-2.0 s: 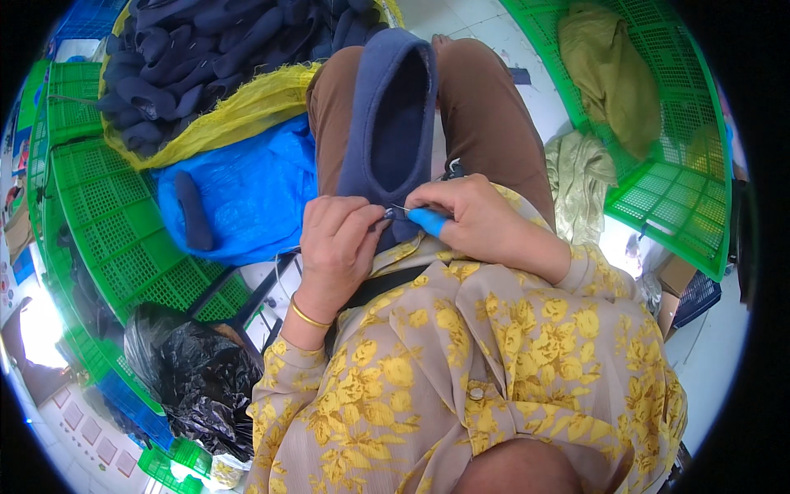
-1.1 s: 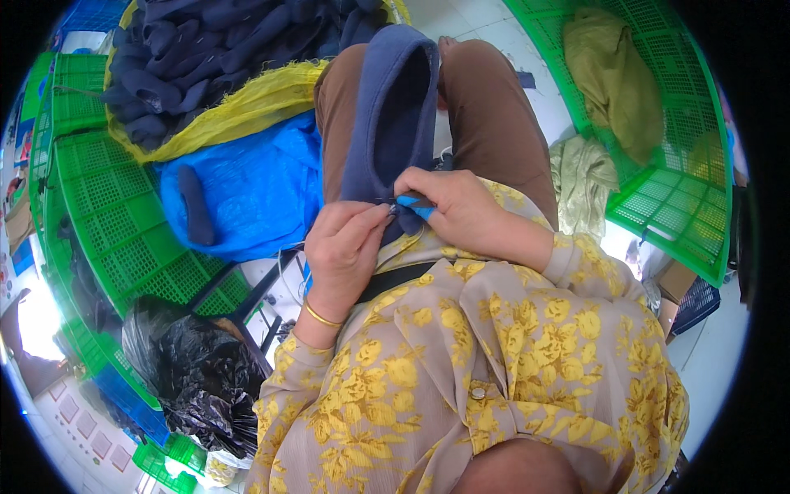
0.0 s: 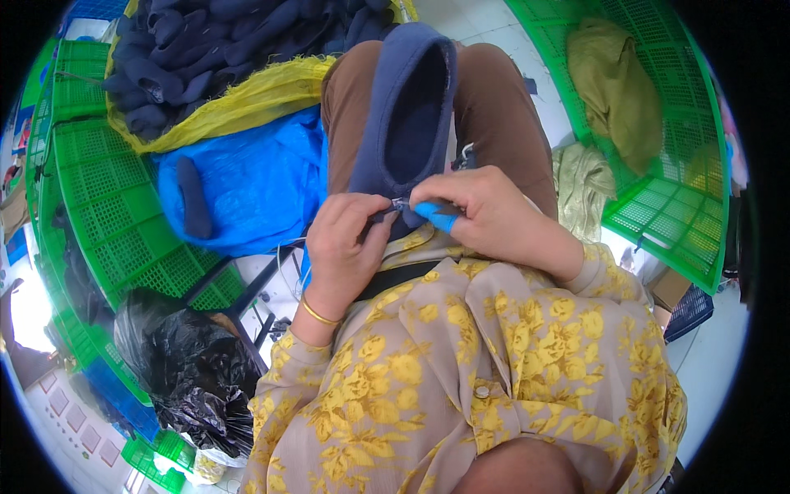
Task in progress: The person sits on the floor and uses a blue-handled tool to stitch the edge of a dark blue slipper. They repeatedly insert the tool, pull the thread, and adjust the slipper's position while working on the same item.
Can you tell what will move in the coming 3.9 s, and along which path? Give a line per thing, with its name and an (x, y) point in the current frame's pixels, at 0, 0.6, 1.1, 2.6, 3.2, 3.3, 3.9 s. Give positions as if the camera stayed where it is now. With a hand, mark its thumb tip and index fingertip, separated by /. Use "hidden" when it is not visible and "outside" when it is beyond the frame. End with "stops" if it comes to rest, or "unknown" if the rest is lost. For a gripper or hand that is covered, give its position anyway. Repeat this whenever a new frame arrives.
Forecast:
dark blue slipper with bow: (407, 128) (406, 129) (404, 127) (399, 121) (401, 114) (413, 103) (411, 94)
black thread snips: (457, 170) (444, 188) (423, 209) (436, 183) (425, 149) (431, 125) (464, 133)
sewing needle with thread: (406, 205) (403, 208) hidden (383, 200) hidden hidden hidden
left hand: (386, 215)/(382, 207) (382, 219)/(381, 210) (382, 222)/(385, 213) (382, 227)/(391, 217) (384, 229)/(394, 221) (388, 229)/(395, 220) (382, 176)/(403, 166)
right hand: (434, 210)/(419, 200) (434, 220)/(424, 211) (425, 219)/(419, 209) (409, 219)/(400, 189) (386, 191)/(370, 184) (373, 162)/(365, 155) (422, 142)/(413, 135)

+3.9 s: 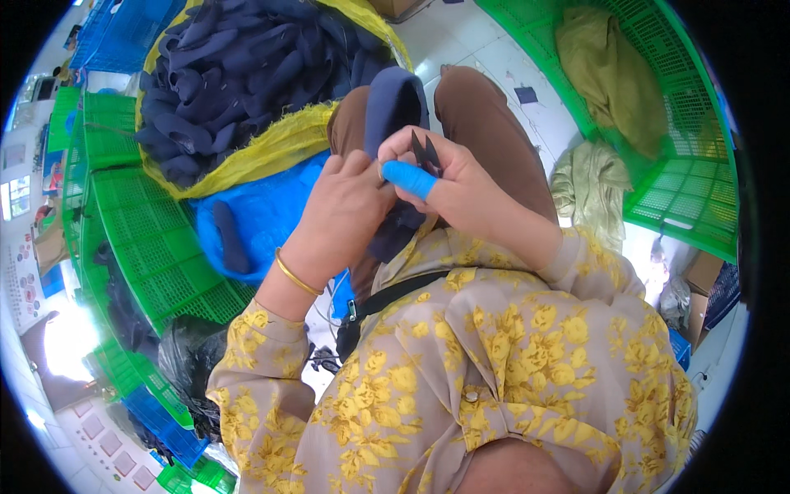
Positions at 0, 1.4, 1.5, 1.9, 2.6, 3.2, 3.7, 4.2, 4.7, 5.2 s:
dark blue slipper with bow: (393, 130) (433, 176) (436, 175) (443, 174) (470, 160) (443, 178) (442, 179) (444, 179) (445, 180) (449, 183)
black thread snips: (426, 156) (522, 178) (521, 176) (521, 181) (523, 191) (507, 168) (498, 163) (497, 165) (505, 165) (506, 166)
left hand: (379, 204)/(396, 193) (436, 131)/(431, 135) (445, 121)/(434, 131) (449, 104)/(440, 118) (462, 155)/(452, 140) (445, 144)/(447, 147) (447, 146)/(447, 149) (443, 145)/(446, 147) (441, 142)/(445, 149) (444, 147)/(450, 155)
right hand: (391, 170)/(384, 166) (495, 204)/(500, 197) (492, 202)/(498, 196) (493, 209)/(504, 205) (502, 222)/(499, 208) (482, 175)/(480, 174) (474, 177)/(471, 177) (474, 180)/(466, 174) (480, 185)/(465, 165) (481, 184)/(466, 165)

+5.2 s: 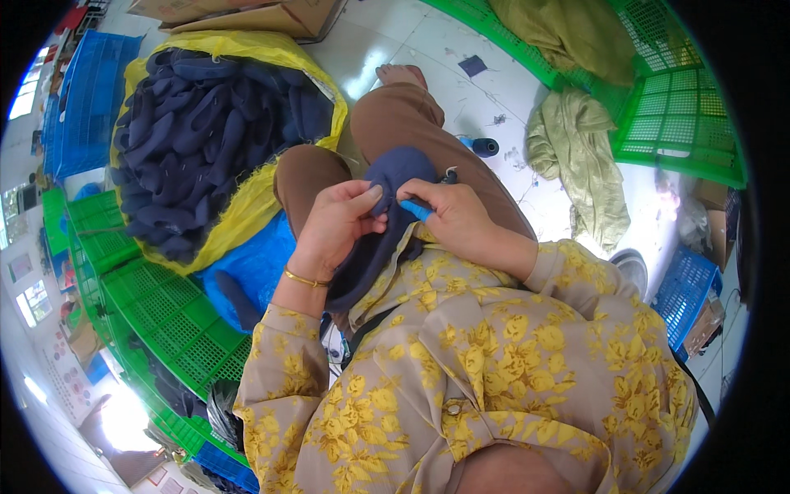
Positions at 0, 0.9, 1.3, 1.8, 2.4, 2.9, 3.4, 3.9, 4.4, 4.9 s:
dark blue slipper with bow: (390, 222) (387, 232) (388, 241) (392, 221) (402, 184) (397, 223) (391, 230) (382, 241) (398, 218) (405, 206)
black thread snips: (446, 182) (433, 175) (426, 158) (482, 181) (427, 240) (453, 170) (429, 177) (419, 182) (446, 169) (444, 167)
left hand: (375, 187)/(384, 192) (378, 193)/(388, 191) (391, 197)/(396, 194) (386, 185)/(388, 188) (404, 210)/(392, 218) (389, 212)/(388, 211) (387, 209)/(385, 208) (389, 206)/(387, 205) (383, 204)/(383, 205) (390, 206)/(384, 199)
right hand: (424, 210)/(401, 198) (401, 202)/(392, 182) (391, 178)/(378, 167) (431, 194)/(428, 184) (427, 289)/(390, 284) (434, 203)/(418, 195) (418, 207)/(411, 201) (410, 213)/(396, 209) (444, 188)/(422, 173) (438, 189)/(420, 171)

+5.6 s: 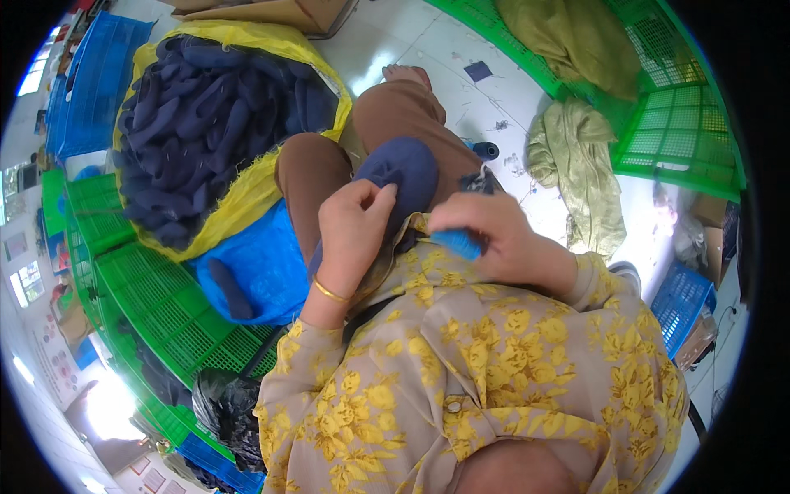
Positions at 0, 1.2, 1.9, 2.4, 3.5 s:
dark blue slipper with bow: (402, 193) (393, 178) (369, 217) (138, 264) hidden
black thread snips: (478, 193) (448, 183) (448, 178) (477, 137) (458, 176)
left hand: (391, 190)/(378, 205) (392, 206)/(393, 207) (333, 301)/(334, 274) (176, 300)/(166, 301) (351, 267)/(360, 262)
right hand: (449, 242)/(431, 224) (433, 216)/(431, 203) (425, 209)/(418, 192) (453, 141)/(454, 141) (434, 202)/(427, 184)

